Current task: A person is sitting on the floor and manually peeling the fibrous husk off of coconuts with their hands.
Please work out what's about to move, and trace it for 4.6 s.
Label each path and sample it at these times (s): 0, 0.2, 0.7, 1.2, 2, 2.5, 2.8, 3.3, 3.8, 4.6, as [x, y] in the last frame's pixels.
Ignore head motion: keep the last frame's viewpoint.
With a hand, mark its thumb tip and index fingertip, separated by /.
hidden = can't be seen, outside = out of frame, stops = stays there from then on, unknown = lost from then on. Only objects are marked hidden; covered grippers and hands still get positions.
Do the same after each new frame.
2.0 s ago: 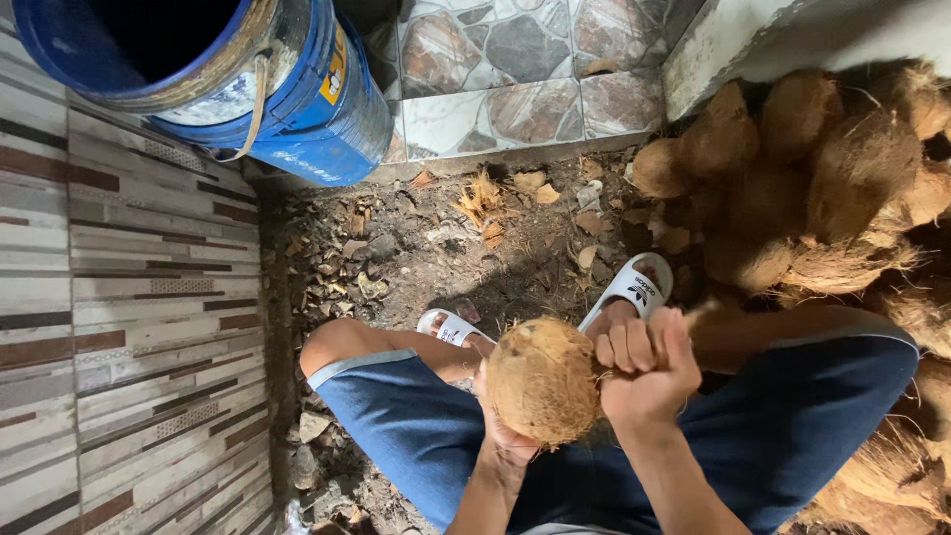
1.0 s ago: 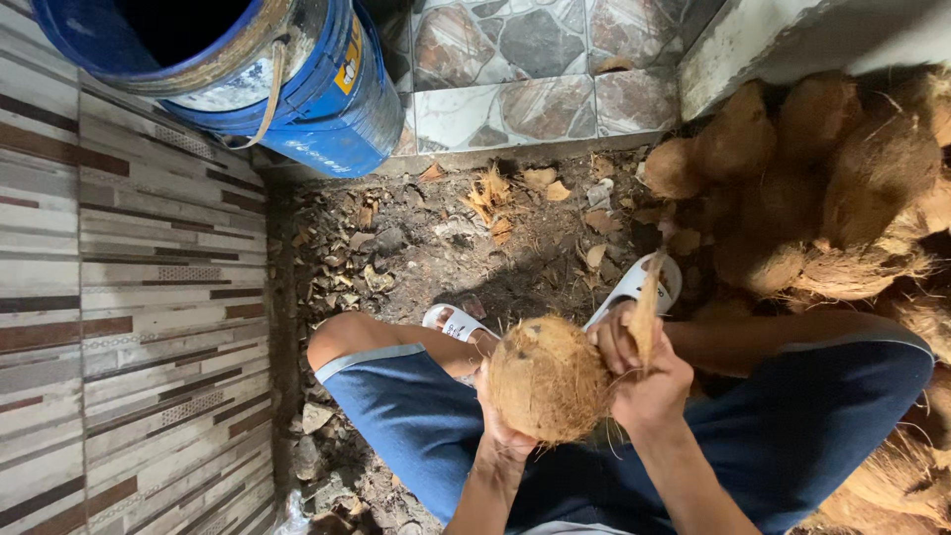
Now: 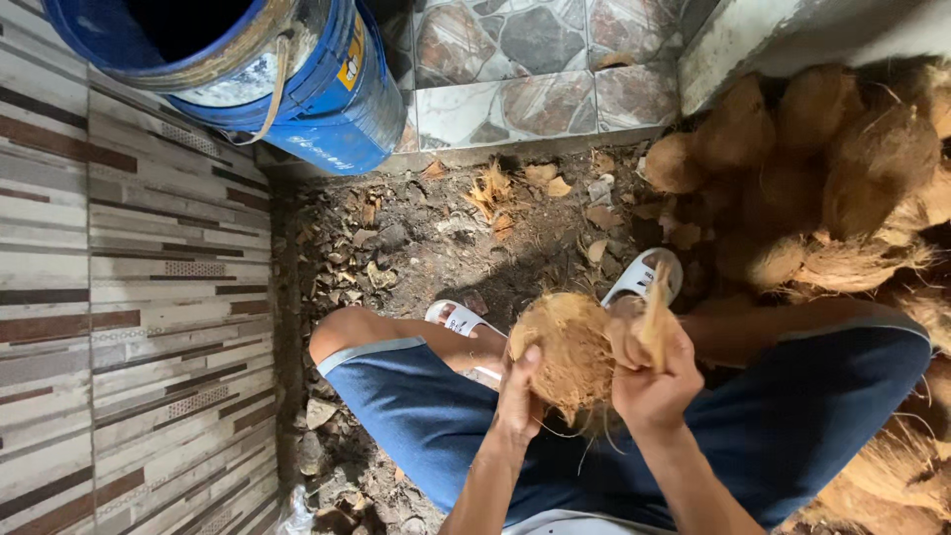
small brown coconut: [563, 351] [561, 349] [559, 348] [551, 342] [539, 335] [524, 321] [519, 322] [521, 319] [489, 296] [506, 305]
strip of coconut husk: [652, 315] [663, 308] [630, 285] [608, 341] [586, 314] [616, 315] [581, 328] [590, 313] [635, 356] [564, 281]
left hand: [536, 348]/[522, 335] [522, 336]/[547, 336] [523, 351]/[547, 335] [513, 342]/[551, 324] [523, 309]/[527, 319] [506, 311]/[468, 330] [512, 312]/[463, 331] [485, 306]/[482, 312] [446, 306]/[482, 285] [482, 270]/[486, 302]
right hand: [671, 330]/[640, 339] [678, 312]/[647, 322] [639, 316]/[620, 312] [601, 372]/[592, 348] [579, 350]/[574, 348] [587, 329]/[598, 319] [570, 359]/[572, 328] [563, 346]/[595, 362] [596, 396]/[580, 382] [562, 300]/[553, 316]

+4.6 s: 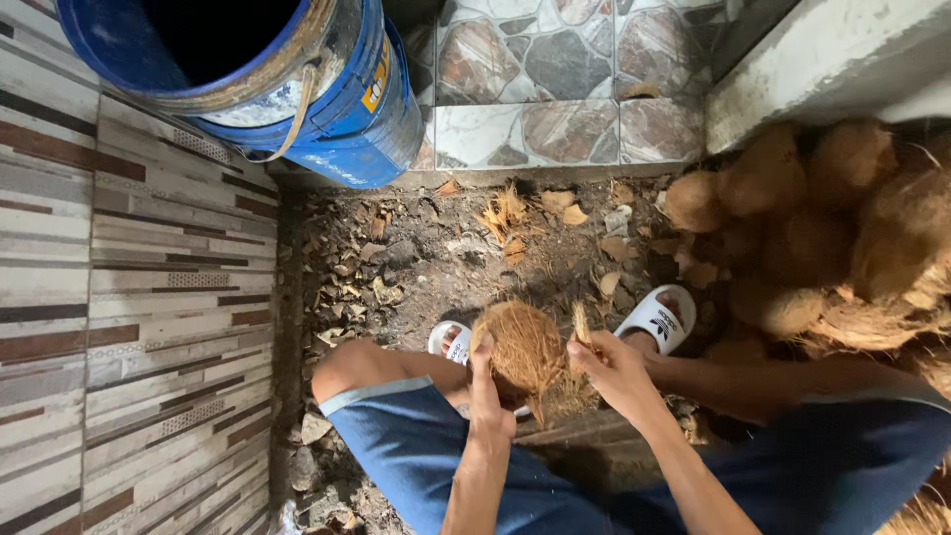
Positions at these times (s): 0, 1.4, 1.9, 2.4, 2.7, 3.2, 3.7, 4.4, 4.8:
small brown coconut: [520, 348] hidden hidden [491, 337] [460, 271] [396, 262] [400, 269] [409, 266] [401, 264]
strip of coconut husk: [581, 325] [501, 196] [503, 202] stops
right hand: [579, 347]/[567, 360] [496, 211]/[486, 193] [495, 227]/[490, 203] [523, 298]/[530, 324] [451, 285]/[483, 259] [370, 280]/[405, 243] [401, 305]/[407, 251] [417, 302]/[430, 261] [479, 313]/[497, 280]

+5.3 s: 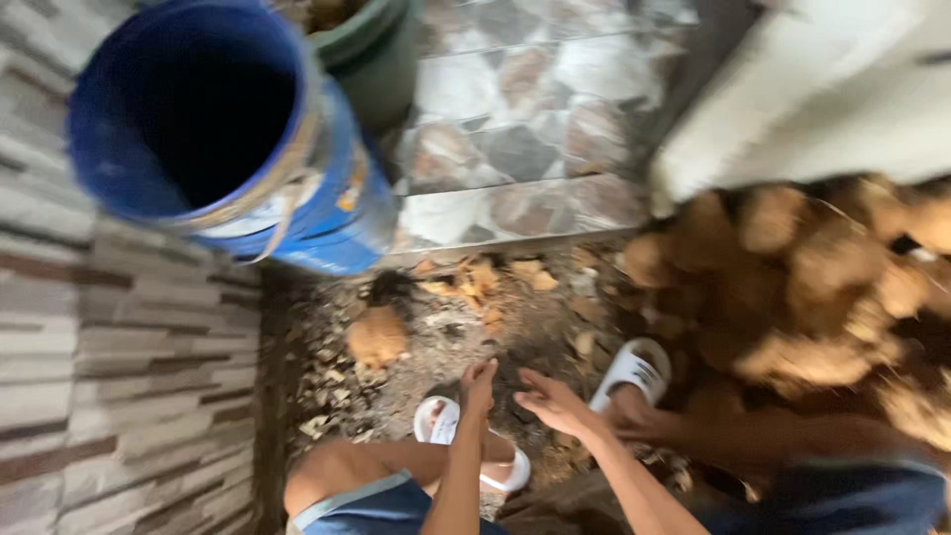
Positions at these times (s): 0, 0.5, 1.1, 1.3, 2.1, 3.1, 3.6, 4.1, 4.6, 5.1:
large fibrous coconut: [701, 235] [701, 235] [701, 235] [701, 235] [701, 235] [703, 244] [633, 293] [556, 406] [543, 456] [579, 470]
left hand: [493, 363]/[491, 367] [543, 379]/[542, 383] [602, 303]/[597, 309] [642, 265]/[625, 270] [737, 229]/[673, 224] [733, 275]/[674, 226] [599, 329]/[570, 296] [481, 417]/[501, 390] [489, 439]/[544, 429] [484, 454]/[529, 427]
right hand: [513, 404]/[517, 376] [552, 397]/[560, 370] [640, 287]/[686, 282] [674, 258]/[742, 260] [679, 251]/[713, 256] [700, 280]/[717, 275] [645, 323]/[672, 299] [584, 445]/[583, 372] [584, 494]/[566, 399] [620, 491]/[570, 401]

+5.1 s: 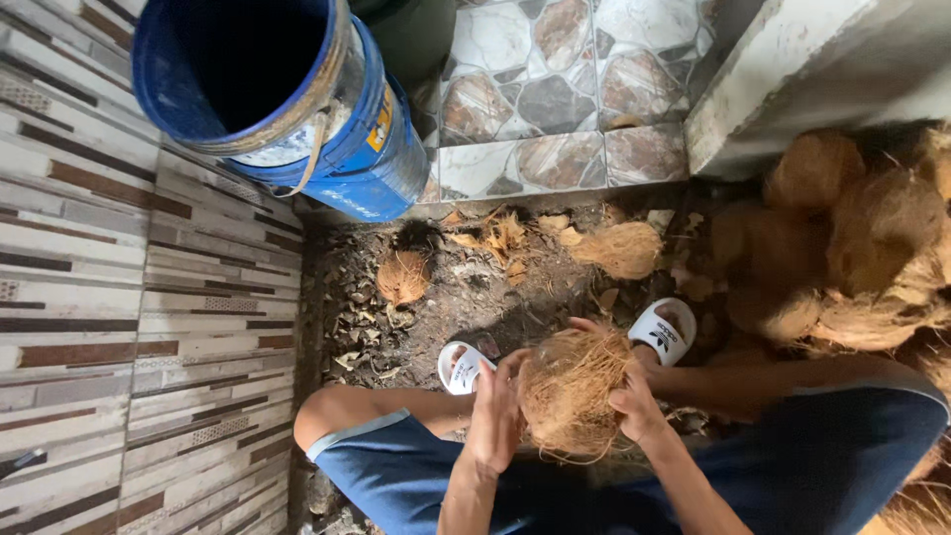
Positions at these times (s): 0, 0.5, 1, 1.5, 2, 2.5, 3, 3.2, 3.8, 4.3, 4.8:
large fibrous coconut: [574, 391] [558, 381] [545, 400] [546, 413] [551, 412] [546, 412] [549, 409] [553, 411] [554, 408] [562, 402] [550, 402]
left hand: [484, 370]/[533, 356] [490, 389]/[555, 352] [505, 385]/[540, 378] [515, 390]/[551, 385] [518, 389]/[555, 385] [516, 389]/[552, 386] [518, 389]/[553, 386] [522, 387]/[559, 384] [521, 390]/[560, 384] [527, 391]/[561, 387] [521, 400]/[539, 374]
right hand: [606, 404]/[571, 329] [553, 417]/[588, 344] [581, 418]/[567, 382] [557, 442]/[541, 428] [559, 403]/[552, 413] [555, 451]/[542, 432] [559, 417]/[552, 421] [567, 402]/[556, 411] [575, 395]/[561, 417] [596, 384]/[582, 402] [568, 418]/[558, 427]

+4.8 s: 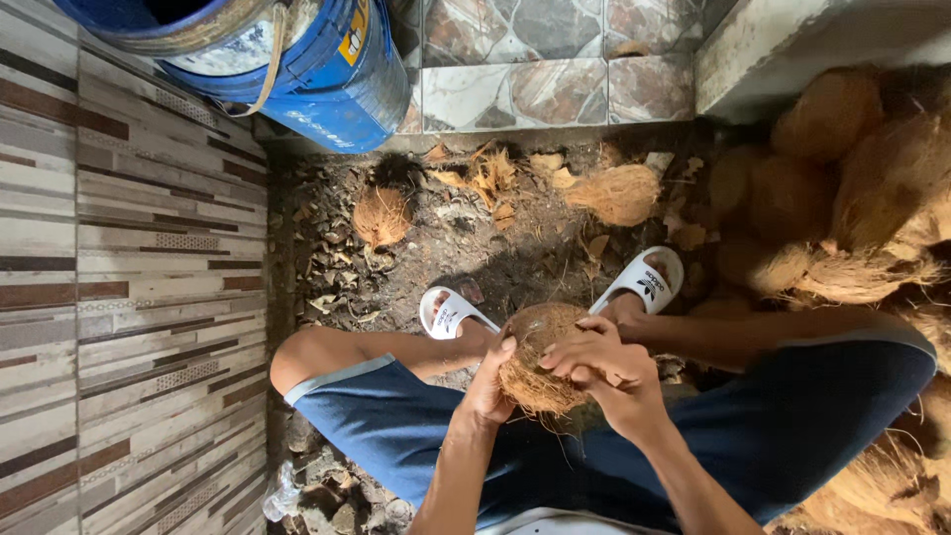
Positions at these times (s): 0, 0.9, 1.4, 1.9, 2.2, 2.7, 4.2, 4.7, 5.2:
large fibrous coconut: [547, 357] [544, 355] [551, 360] [541, 357] [537, 360] [536, 355] hidden hidden [527, 317]
tuft of coconut fibers: hidden [588, 339] [594, 334] [587, 333] [583, 343] [579, 320] [491, 167] stops
left hand: [515, 353]/[532, 324] [494, 340]/[528, 332] [506, 338]/[540, 341] [498, 338]/[532, 337] [496, 339]/[530, 336] [487, 350]/[522, 337] [495, 368]/[491, 374] [476, 333]/[480, 336] [478, 327]/[517, 317]
right hand: [572, 377]/[559, 385] [608, 366]/[586, 319] [609, 333]/[597, 355] [616, 321]/[597, 306] [568, 350]/[552, 324] [577, 307]/[563, 315] [487, 175]/[517, 143] [494, 181]/[519, 158] [575, 315]/[560, 257]

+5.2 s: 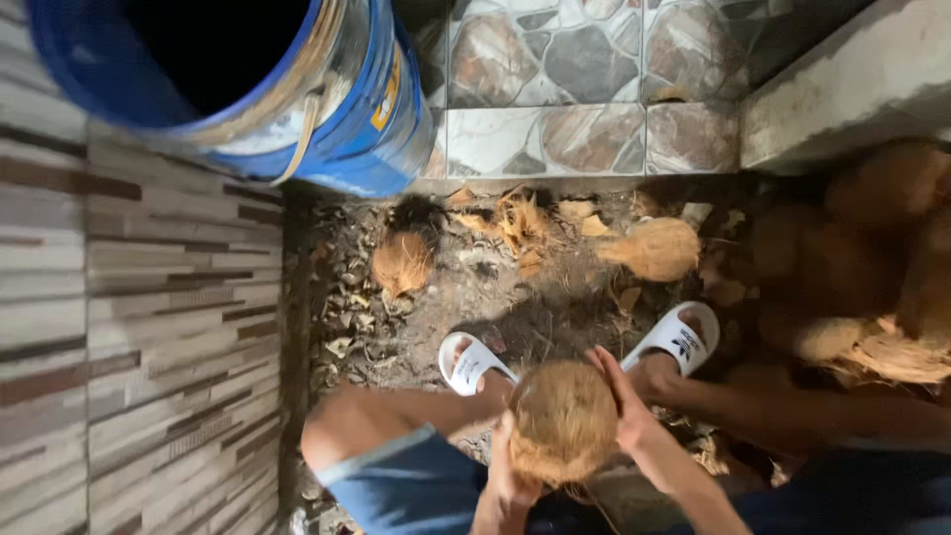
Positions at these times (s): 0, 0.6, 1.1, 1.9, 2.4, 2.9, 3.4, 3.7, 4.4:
large fibrous coconut: [563, 421] [608, 518] outside [613, 532] [617, 524] [619, 520] [624, 511] [618, 505] [631, 527]
left hand: [509, 425]/[548, 406] [532, 480]/[582, 436] [586, 493]/[604, 469] [584, 488]/[603, 467] [586, 480]/[600, 463] [585, 477]/[606, 468] [587, 477]/[614, 456] [568, 471]/[599, 453] [579, 485]/[615, 452]
right hand: [624, 441]/[600, 358] outside/[649, 478] outside outside outside outside outside outside outside

